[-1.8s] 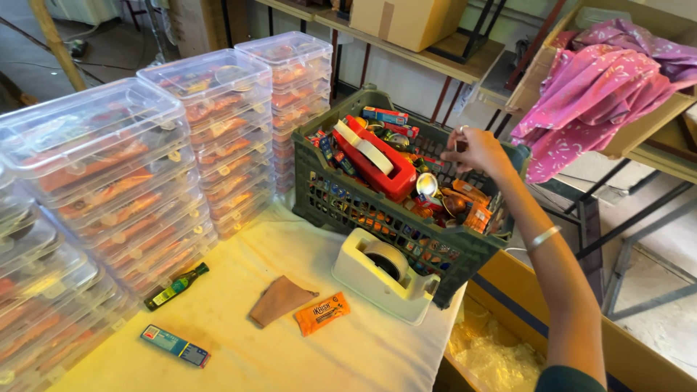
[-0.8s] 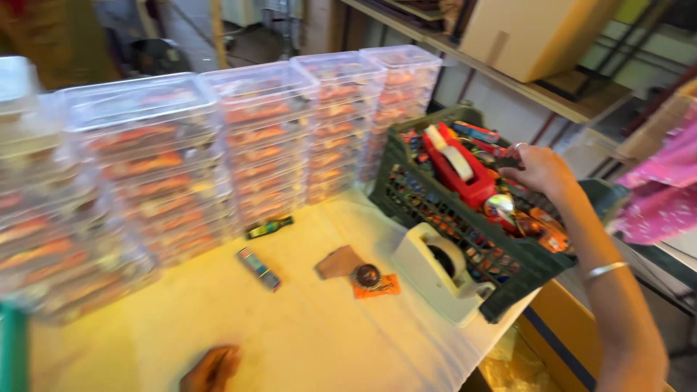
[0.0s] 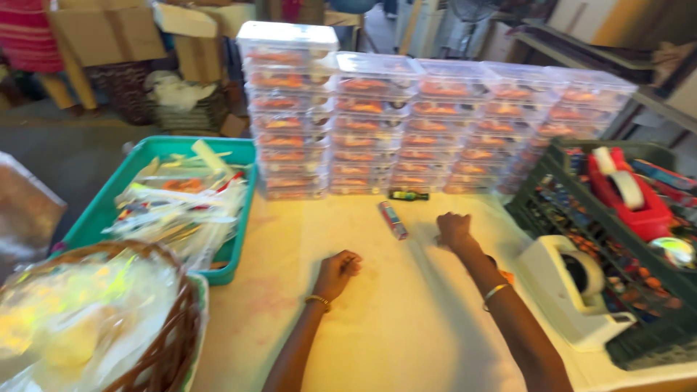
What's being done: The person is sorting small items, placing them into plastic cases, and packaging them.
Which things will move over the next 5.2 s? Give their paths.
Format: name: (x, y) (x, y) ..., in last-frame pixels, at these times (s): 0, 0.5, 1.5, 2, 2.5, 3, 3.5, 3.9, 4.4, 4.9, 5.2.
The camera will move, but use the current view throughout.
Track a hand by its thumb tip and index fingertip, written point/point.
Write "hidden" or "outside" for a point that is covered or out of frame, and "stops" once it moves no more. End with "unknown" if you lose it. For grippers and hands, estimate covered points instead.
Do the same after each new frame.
small red and blue toothpaste box: (393, 220) (397, 212) (373, 251) (365, 255) (375, 255) (386, 255) (367, 248) (354, 241) (366, 243) stops
small brown cloth: (445, 238) (413, 216) (375, 252) (367, 253) (363, 246) (376, 249) (374, 253) (372, 249) (375, 251) stops
left hand: (356, 261)/(358, 261) (362, 255)/(365, 255) (361, 241)/(360, 241) (361, 250)/(360, 247) (340, 246)/(341, 237) (362, 263)/(365, 246) (373, 251)/(363, 251) (340, 235)/(341, 234) (367, 245)/(367, 241) (369, 249)/(368, 239) (366, 245)/(365, 236)
right hand: (439, 241)/(444, 231) (402, 214)/(411, 209) (384, 253)/(384, 233) (383, 259)/(383, 251) (383, 259)/(386, 242) (379, 262)/(380, 235) stops

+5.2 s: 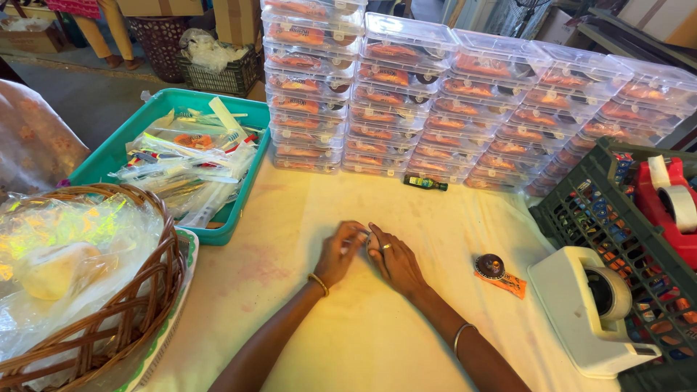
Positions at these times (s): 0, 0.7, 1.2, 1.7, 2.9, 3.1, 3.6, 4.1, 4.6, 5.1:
small red and blue toothpaste box: (362, 236) (365, 239) (363, 242) (377, 238) (403, 221) (399, 213) (396, 245) (390, 233) (393, 245) (384, 225)
small brown cloth: (371, 244) (389, 242) (383, 248) (404, 232) (390, 224) (381, 218) (416, 211) (416, 219) (411, 226) (403, 214)
left hand: (358, 235)/(358, 226) (347, 228)/(348, 242) (347, 229)/(352, 232) (361, 246)/(365, 235) (382, 252)/(377, 237) (374, 248)/(374, 230) (389, 267)/(386, 252) (384, 246)/(380, 241) (387, 263)/(389, 240) (383, 241)/(375, 224)
right hand: (371, 251)/(372, 224) (395, 237)/(393, 227) (385, 243)/(386, 234) (411, 223)/(407, 224) (415, 219)/(404, 221) (399, 216)/(397, 216) (407, 211)/(409, 210) (415, 210)/(405, 218) (415, 219)/(404, 220) (396, 209)/(394, 218)

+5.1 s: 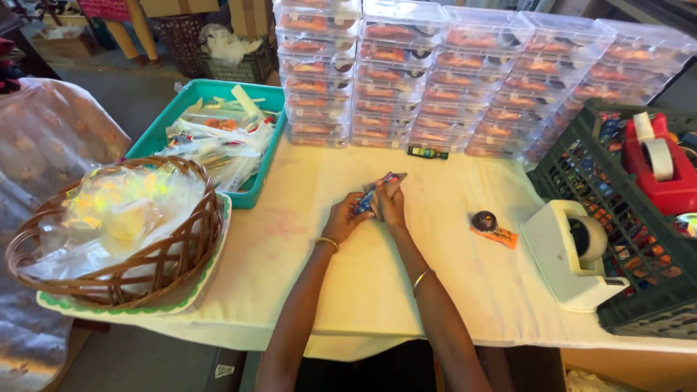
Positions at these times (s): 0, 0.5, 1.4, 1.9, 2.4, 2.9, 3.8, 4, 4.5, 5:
small red and blue toothpaste box: (371, 196) (377, 200) (374, 192) (376, 198) (367, 203) (368, 203) (368, 201) (368, 205) (376, 182) (363, 194)
small brown cloth: (389, 186) (392, 189) (362, 198) (379, 192) (402, 193) (397, 194) (397, 193) (400, 196) (357, 198) (361, 207)
left hand: (370, 210)/(364, 195) (371, 214)/(364, 208) (365, 217)/(359, 203) (368, 217)/(360, 209) (350, 201)/(353, 216) (355, 205)/(353, 214) (354, 206)/(351, 218) (351, 203)/(350, 223) (350, 204)/(348, 202) (349, 210)/(353, 188)
right hand: (382, 181)/(382, 190) (394, 183)/(382, 182) (366, 189)/(363, 192) (375, 184)/(370, 188) (403, 177)/(394, 186) (396, 176)/(383, 186) (394, 176)/(384, 186) (401, 179)/(392, 189) (358, 183)/(354, 190) (359, 210)/(361, 194)

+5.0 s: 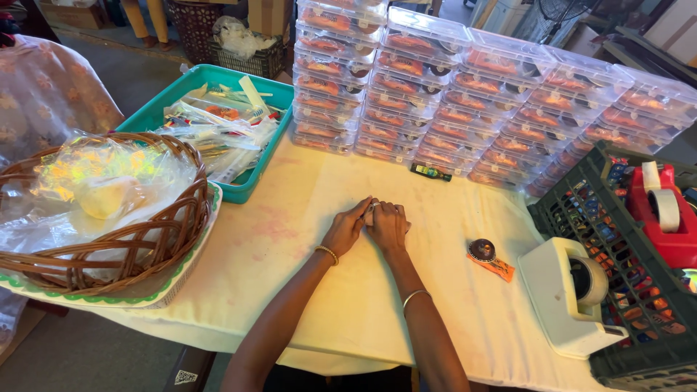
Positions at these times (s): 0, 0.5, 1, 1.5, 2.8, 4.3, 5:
small red and blue toothpaste box: (377, 202) (363, 211) (357, 210) (362, 206) (383, 210) (379, 213) (387, 213)
small brown cloth: (371, 215) (377, 219) (373, 217) (381, 201) (379, 205) (403, 197) (415, 204)
left hand: (361, 216)/(368, 194) (364, 211)/(361, 211) (356, 204)/(356, 208) (346, 194)/(348, 196) (373, 231)/(370, 211) (374, 218)/(371, 223) (373, 218)/(369, 223)
right hand: (369, 217)/(373, 201) (368, 222)/(370, 204) (367, 221)/(367, 204) (387, 193)/(388, 194) (396, 200)/(379, 201) (405, 187)/(388, 200) (421, 192)/(406, 200)

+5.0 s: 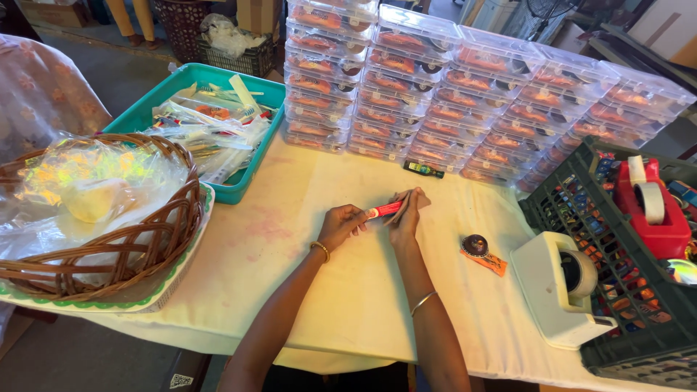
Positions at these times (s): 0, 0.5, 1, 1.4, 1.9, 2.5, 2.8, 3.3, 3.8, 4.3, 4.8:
small red and blue toothpaste box: (383, 210) (380, 214) (374, 217) (356, 198) (353, 198) (341, 200) (353, 203) (358, 203) (351, 205) stops
small brown cloth: (411, 201) (408, 198) (390, 193) (364, 201) (368, 204) (356, 206) (363, 211) (366, 209) (358, 215) (365, 209) (374, 201)
left hand: (369, 215)/(366, 220) (372, 218)/(365, 219) (373, 229)/(367, 210) (352, 202)/(355, 185) (354, 201)/(346, 190) (337, 194)/(335, 193) (356, 205)/(354, 205) (357, 205)/(356, 197) (357, 207)/(348, 217) (341, 197)/(341, 197) (336, 196)/(342, 196)
right hand: (417, 189)/(402, 197) (411, 186)/(396, 196) (377, 189)/(378, 196) (358, 211)/(373, 192) (363, 216)/(374, 200) (366, 217)/(364, 201) (363, 216)/(364, 200) (363, 221)/(367, 199) (359, 221)/(362, 207) (367, 218)/(372, 205) (382, 196)/(377, 194)

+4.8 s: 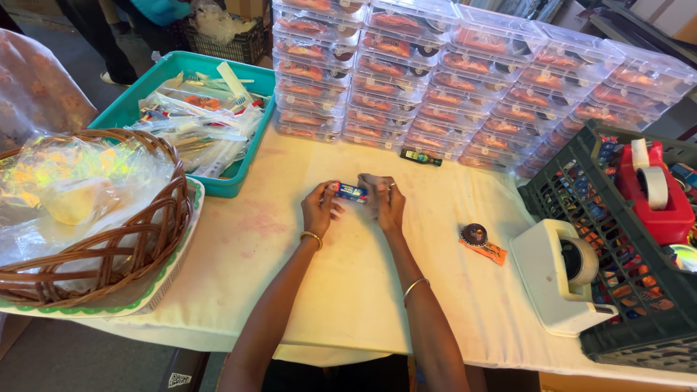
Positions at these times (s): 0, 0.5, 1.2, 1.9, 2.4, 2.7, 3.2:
small red and blue toothpaste box: (350, 193) (362, 197) (344, 187) (321, 187) (320, 184) (319, 182) (330, 178)
small brown cloth: (371, 188) (382, 184) (355, 189) (333, 191) (343, 189) (336, 193) (351, 186)
left hand: (333, 185)/(339, 184) (346, 192)/(347, 188) (344, 193)/(343, 174) (326, 181)/(320, 174) (336, 192)/(338, 185) (308, 175)/(311, 171) (336, 184)/(338, 174)
right hand: (380, 183)/(374, 181) (392, 179)/(387, 181) (359, 190)/(357, 182) (338, 206)/(339, 181) (339, 202)/(349, 176) (335, 206)/(343, 182) (363, 183)/(356, 181)

